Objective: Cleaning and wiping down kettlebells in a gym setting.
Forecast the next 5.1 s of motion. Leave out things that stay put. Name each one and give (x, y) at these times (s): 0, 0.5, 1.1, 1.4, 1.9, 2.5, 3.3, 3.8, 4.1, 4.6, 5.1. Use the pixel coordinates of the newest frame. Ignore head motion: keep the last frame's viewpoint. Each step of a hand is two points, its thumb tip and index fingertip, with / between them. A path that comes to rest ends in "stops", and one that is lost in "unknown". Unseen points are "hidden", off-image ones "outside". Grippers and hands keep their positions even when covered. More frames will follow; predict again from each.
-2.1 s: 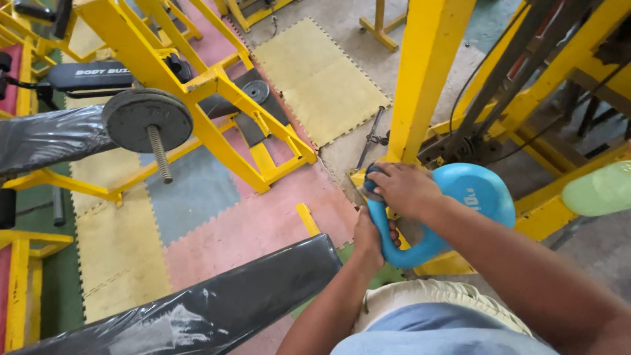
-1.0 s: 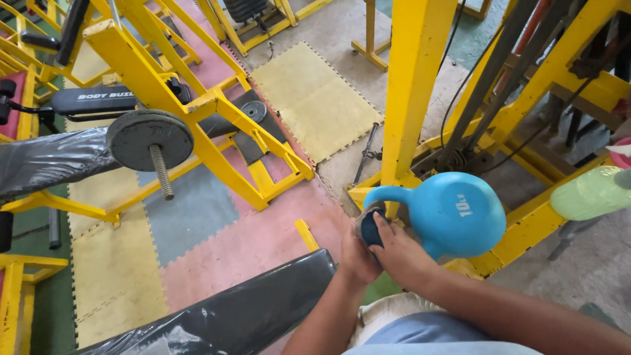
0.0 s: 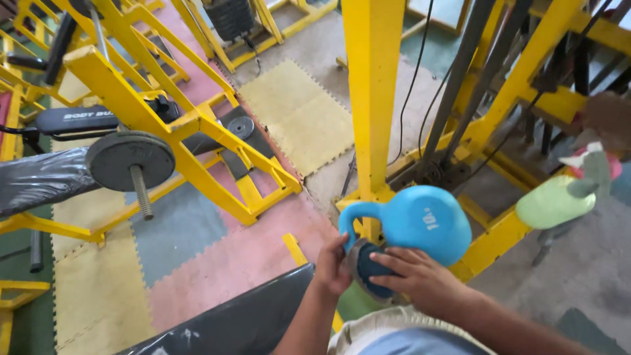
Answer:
blue 10 lb kettlebell: (414, 226) (411, 229) (412, 259) (408, 263) (405, 268) (409, 258) (400, 259) (417, 257) (411, 263) (407, 253) (412, 255)
dark blue cleaning pad: (371, 268) (408, 272) (568, 272) (503, 273) (448, 244) (459, 222) (486, 259) (434, 249) (475, 262) (533, 253) (517, 257)
left hand: (341, 230)/(356, 230) (344, 242)/(362, 237) (349, 273)/(365, 279) (351, 274)/(368, 281) (364, 270)/(364, 279) (361, 269)/(363, 279) (361, 269)/(365, 278) (364, 267)/(370, 276) (365, 264)/(368, 275) (362, 264)/(365, 274) (362, 268)/(366, 278)
right hand: (404, 289)/(375, 280) (417, 293)/(392, 282) (522, 271)/(509, 246) (479, 282)/(457, 261) (401, 258)/(389, 233) (428, 204)/(418, 214) (426, 285)/(412, 260) (390, 277)/(382, 259) (410, 279)/(403, 257) (471, 264)/(470, 243) (476, 262)/(470, 243)

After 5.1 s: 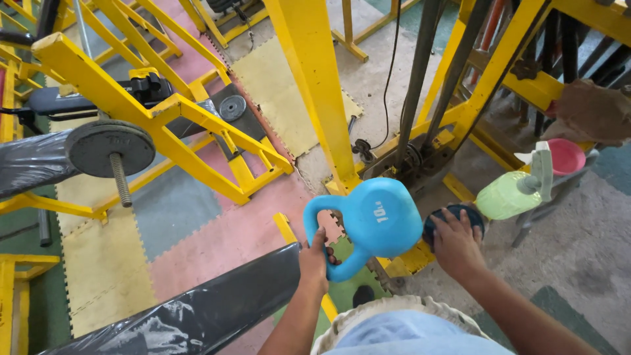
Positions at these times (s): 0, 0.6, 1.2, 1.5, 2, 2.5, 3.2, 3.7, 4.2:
blue 10 lb kettlebell: (371, 222) (377, 229) (402, 222) (383, 244) (386, 252) (391, 258) (391, 256) (337, 257) (326, 226)
dark blue cleaning pad: (454, 225) (473, 236) stops
left hand: (321, 229)/(326, 239) (334, 237)/(330, 234) (380, 233)/(366, 209) (367, 257)/(359, 226) (382, 267)/(373, 231) (383, 281)/(372, 250) (372, 267)/(363, 235) (326, 260)/(315, 240) (318, 227)/(308, 214)
right hand: (435, 235)/(434, 216) (422, 219)/(425, 214) (437, 231)/(457, 195) (402, 240)/(404, 194) (404, 225)/(398, 210) (416, 226)/(410, 211) (422, 238)/(407, 220) (340, 235)/(334, 228) (324, 201)/(323, 196)

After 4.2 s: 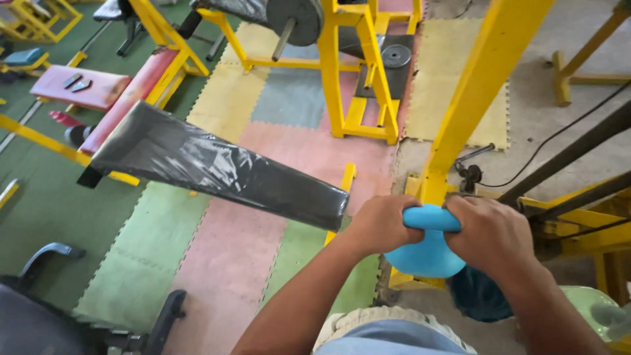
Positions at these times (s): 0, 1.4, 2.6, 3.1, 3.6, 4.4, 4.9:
blue 10 lb kettlebell: (427, 242) (319, 312) outside outside outside outside outside
left hand: (421, 237)/(421, 214) (320, 335)/(312, 313) outside outside outside outside outside
right hand: (449, 222)/(452, 217) (346, 292)/(325, 286) outside outside outside outside outside

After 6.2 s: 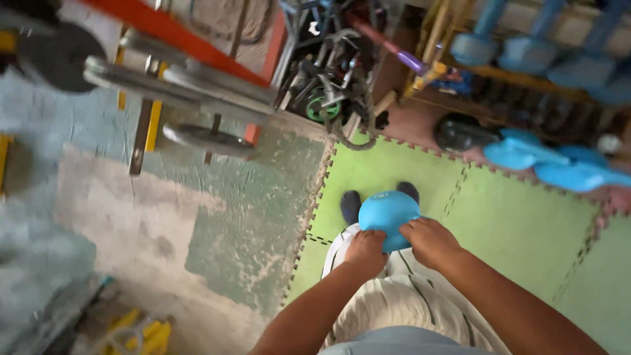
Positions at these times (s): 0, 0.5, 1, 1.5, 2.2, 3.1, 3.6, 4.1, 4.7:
blue 10 lb kettlebell: (388, 219) (396, 210) (387, 190) (361, 166) (371, 144) (376, 134) stops
left hand: (385, 255)/(383, 238) (407, 247)/(399, 230) (404, 219)/(395, 208) (378, 190)/(370, 181) (390, 162)/(377, 155) (401, 188)/(391, 162) (414, 190)/(421, 160) (461, 192)/(459, 162) (490, 179)/(492, 154)
right hand: (419, 244)/(406, 236) (426, 221)/(416, 220) (407, 195)/(404, 196) (377, 168)/(374, 170) (384, 143)/(376, 142) (419, 167)/(395, 155) (449, 186)/(426, 161) (515, 169)/(488, 146) (522, 168)/(506, 138)

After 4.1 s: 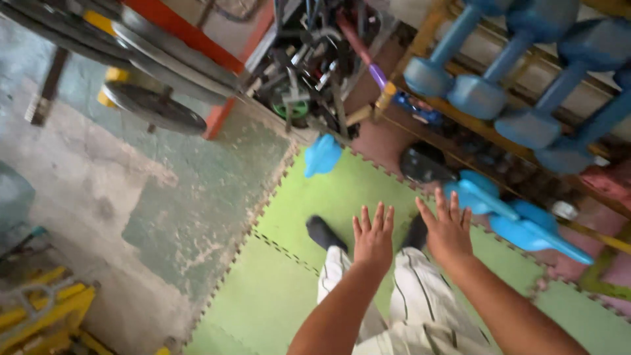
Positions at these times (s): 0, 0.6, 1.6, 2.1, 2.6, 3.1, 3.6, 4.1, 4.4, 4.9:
black 15 lb kettlebell: (426, 164) (426, 164) (426, 164) (415, 175) (415, 185) (408, 209) (414, 224) (385, 245) (370, 268) (341, 266)
left hand: (383, 239)/(388, 208) (414, 231)/(422, 207) (427, 195)/(432, 178) (428, 190)/(425, 169) (418, 205)/(416, 200) (409, 224)/(407, 222) (412, 255)/(411, 251) (392, 301)/(385, 290) (393, 334)/(380, 323) (360, 337)/(358, 328)
right hand: (437, 228)/(418, 199) (447, 227)/(439, 194) (433, 195)/(439, 173) (427, 193)/(427, 179) (419, 217)/(424, 207) (421, 233)/(423, 224) (435, 258)/(434, 247) (429, 284)/(418, 273) (426, 307)/(403, 295) (365, 262)/(361, 256)

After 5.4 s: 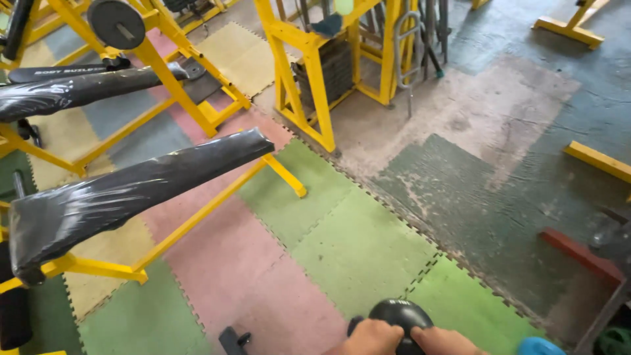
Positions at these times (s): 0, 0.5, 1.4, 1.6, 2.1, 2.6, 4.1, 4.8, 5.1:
black 15 lb kettlebell: (399, 321) (354, 268) (378, 154) (379, 142) (377, 93) outside outside outside outside
left hand: (396, 344)/(394, 343) (353, 296)/(349, 286) (377, 172)/(376, 172) (382, 158)/(379, 161) (376, 107)/(377, 109) outside outside outside outside
right hand: (418, 345)/(420, 343) (378, 295)/(374, 285) (394, 160)/(394, 163) (397, 144)/(395, 148) (395, 99)/(392, 98) outside outside outside outside

